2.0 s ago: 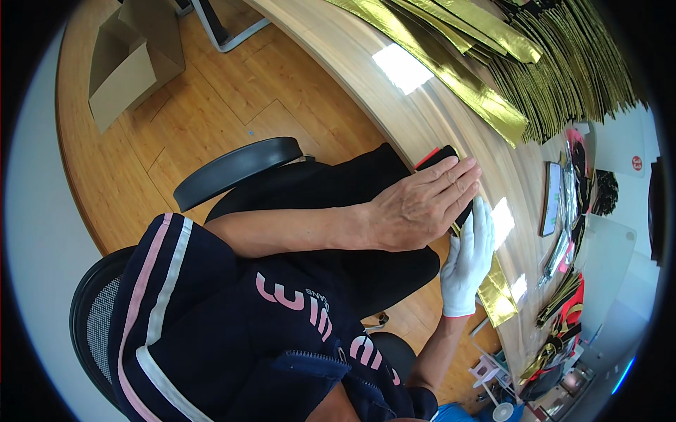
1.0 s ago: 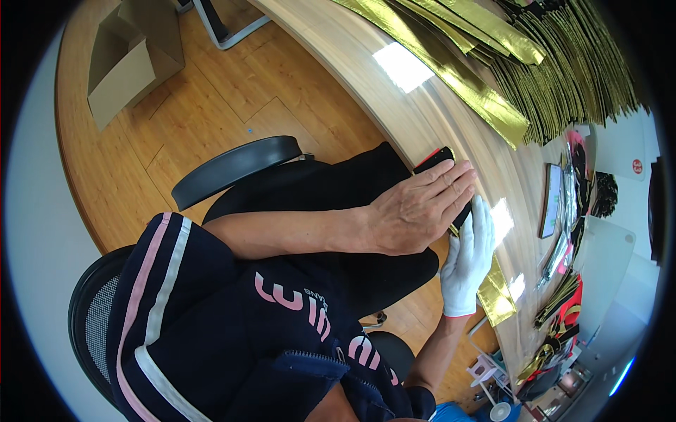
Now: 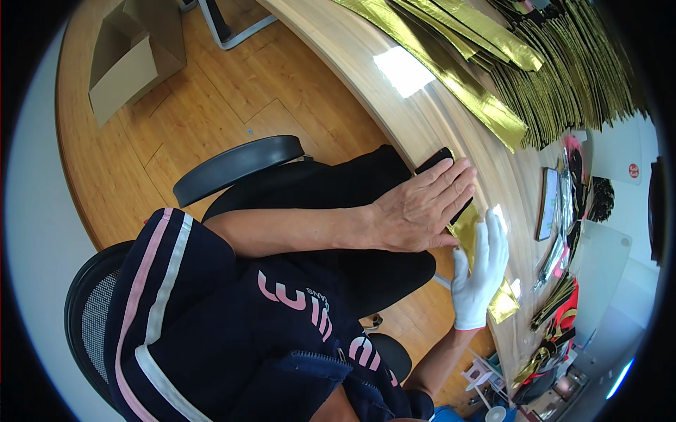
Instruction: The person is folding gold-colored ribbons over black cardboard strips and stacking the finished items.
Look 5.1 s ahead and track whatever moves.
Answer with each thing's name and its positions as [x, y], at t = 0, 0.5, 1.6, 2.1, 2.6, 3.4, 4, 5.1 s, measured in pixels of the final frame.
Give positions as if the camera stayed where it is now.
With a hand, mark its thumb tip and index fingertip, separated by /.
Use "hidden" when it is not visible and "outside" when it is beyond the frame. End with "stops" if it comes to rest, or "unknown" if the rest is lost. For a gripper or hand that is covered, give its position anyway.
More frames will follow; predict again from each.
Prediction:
gold and black ribbon strip: [465, 224] [467, 223] [465, 223] [474, 235] [474, 239] [472, 239] [458, 213] [455, 212]
left hand: [454, 243]/[469, 185] [452, 230]/[466, 192] [442, 236]/[466, 201] [448, 230]/[475, 186] [429, 204]/[461, 183] [422, 208]/[459, 186] [417, 209]/[455, 177] [415, 204]/[457, 195]
right hand: [460, 246]/[479, 218] [449, 208]/[458, 172] [413, 199]/[438, 157] [528, 228]/[528, 198] [465, 308]/[470, 296] [494, 282]/[517, 276] [449, 239]/[476, 229] [442, 232]/[466, 222]

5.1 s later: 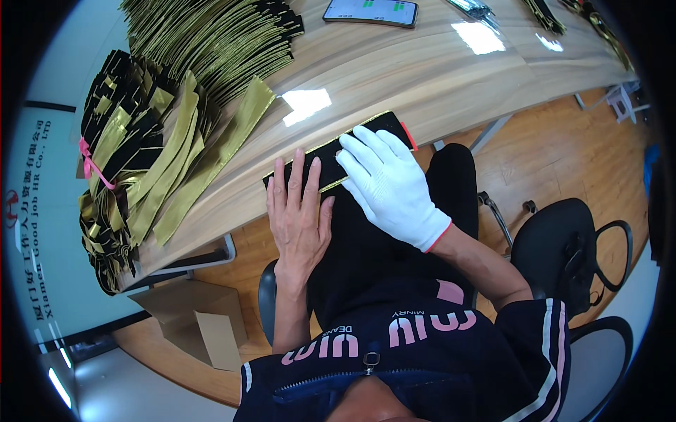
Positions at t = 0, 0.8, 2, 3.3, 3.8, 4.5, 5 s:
gold and black ribbon strip: [336, 161] [338, 156] [341, 158] [365, 59] hidden outside outside
left hand: [327, 198]/[317, 159] [321, 201]/[314, 161] [322, 201]/[319, 158] [238, 203]/[218, 181] [273, 168]/[261, 156] [277, 171]/[265, 158] [281, 179]/[272, 167]
right hand: [351, 182]/[344, 154] [324, 182]/[344, 125] [372, 170]/[383, 120] [430, 60]/[425, 55] unknown

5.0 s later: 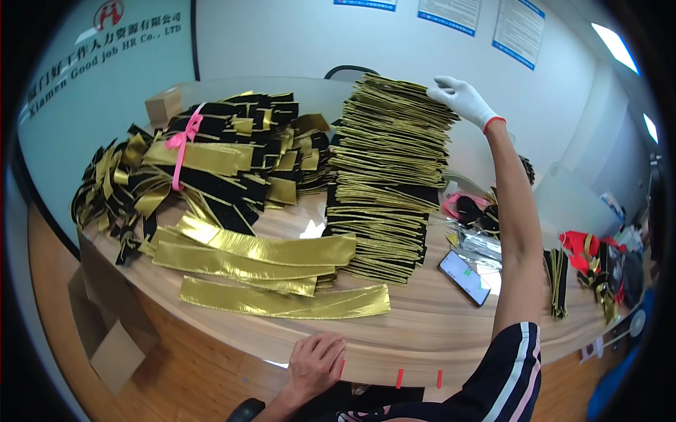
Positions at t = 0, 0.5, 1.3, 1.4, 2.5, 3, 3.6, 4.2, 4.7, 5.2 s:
gold and black ribbon strip: [401, 83] [405, 86] [401, 87] [402, 86] [413, 87] [413, 87] [402, 91] [412, 93] [422, 100] [431, 101]
left hand: [341, 354]/[344, 344] [326, 352]/[336, 345] [329, 356]/[337, 347] [330, 354]/[338, 346] [321, 305]/[323, 288] [316, 111]/[311, 113] [367, 74]/[348, 78] [353, 94]/[325, 92] [361, 95]/[337, 99] [347, 90]/[338, 98]
right hand: [430, 89]/[437, 80] [422, 106]/[441, 82] [432, 104]/[442, 89] [435, 104]/[446, 88] [455, 131]/[463, 117] [451, 86]/[451, 106] [429, 100]/[430, 107] [426, 100]/[427, 107] [426, 105]/[423, 117] [419, 97]/[417, 108]

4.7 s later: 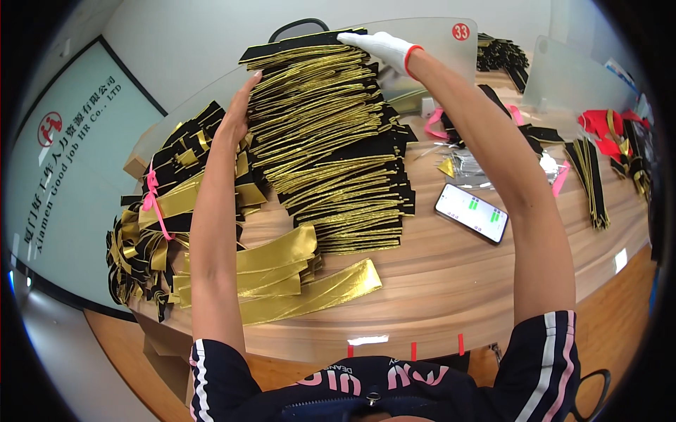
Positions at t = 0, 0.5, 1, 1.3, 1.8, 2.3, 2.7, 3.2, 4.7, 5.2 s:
gold and black ribbon strip: [301, 46] [312, 41] [307, 40] [314, 40] hidden hidden hidden hidden hidden hidden
gold and black ribbon strip: [259, 258] [259, 258] [259, 258] [259, 258] [259, 258] [250, 260] [255, 301] [390, 331] [379, 340] [395, 343]
left hand: [262, 70]/[256, 81] [250, 72]/[255, 80] [254, 66]/[252, 76] [265, 63]/[262, 74] [182, 137]/[190, 126] [251, 295]/[248, 280] [314, 323]/[300, 306] [333, 365]/[331, 359] [323, 338]/[318, 317] [331, 345]/[317, 320]
right hand: [334, 38]/[349, 49] [322, 35]/[337, 43] [322, 33]/[337, 40] [342, 33]/[349, 47] [373, 95]/[368, 84] [318, 212]/[333, 198] [336, 222]/[337, 211] [530, 288]/[526, 282] [399, 352]/[386, 341] [380, 352]/[364, 335]

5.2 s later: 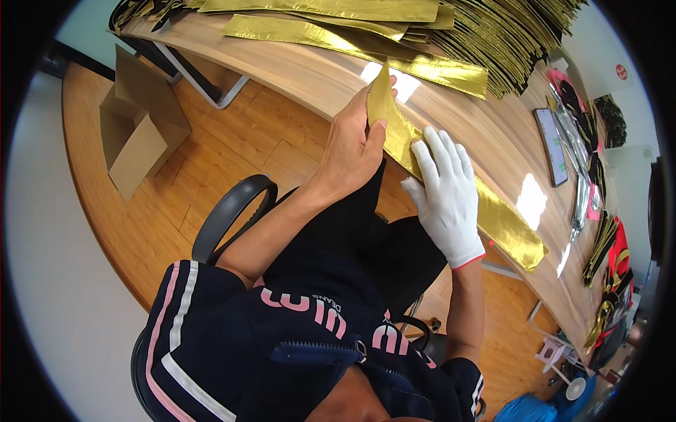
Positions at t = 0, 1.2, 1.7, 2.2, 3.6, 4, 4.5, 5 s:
gold and black ribbon strip: [444, 177] [456, 188] [466, 193] [468, 196] [469, 193] [464, 190] [464, 188] [465, 194]
left hand: [380, 121]/[391, 80] [386, 127]/[409, 78] [413, 145]/[429, 94] [418, 156]/[443, 107] [442, 203]/[453, 146] [440, 208]/[456, 156] [440, 210]/[456, 159] [433, 211]/[457, 159]
right hand: [410, 179]/[419, 141] [401, 183]/[407, 147] [396, 186]/[406, 153] [397, 187]/[405, 172] [433, 200]/[455, 165] [430, 207]/[453, 170] stops

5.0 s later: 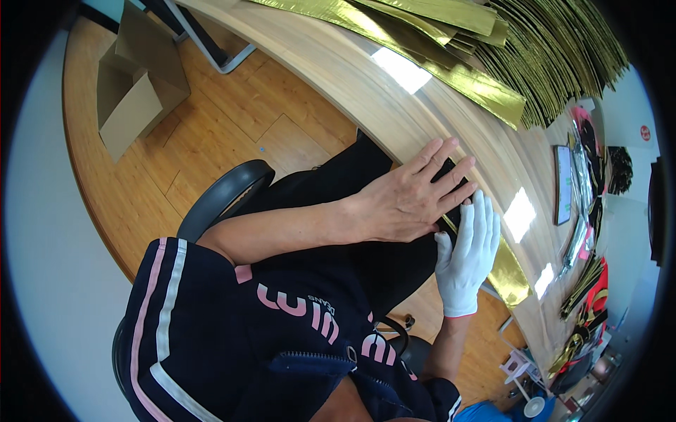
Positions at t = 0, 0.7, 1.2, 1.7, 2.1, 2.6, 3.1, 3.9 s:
gold and black ribbon strip: [475, 225] [476, 231] [478, 237] [486, 242] [479, 235] [460, 215] [461, 207] [462, 208]
left hand: [437, 230]/[474, 185] [414, 214]/[469, 178] [416, 220]/[474, 207] [416, 213]/[474, 203] [417, 219]/[471, 202] [416, 216]/[464, 207] [414, 210]/[443, 195] [429, 226]/[465, 188]
right hand: [439, 228]/[469, 200] [480, 302]/[485, 285] [500, 315]/[501, 297] [521, 291]/[521, 285] [509, 264]/[540, 262] [463, 242]/[503, 221] [451, 217]/[480, 195] [457, 214]/[483, 191]

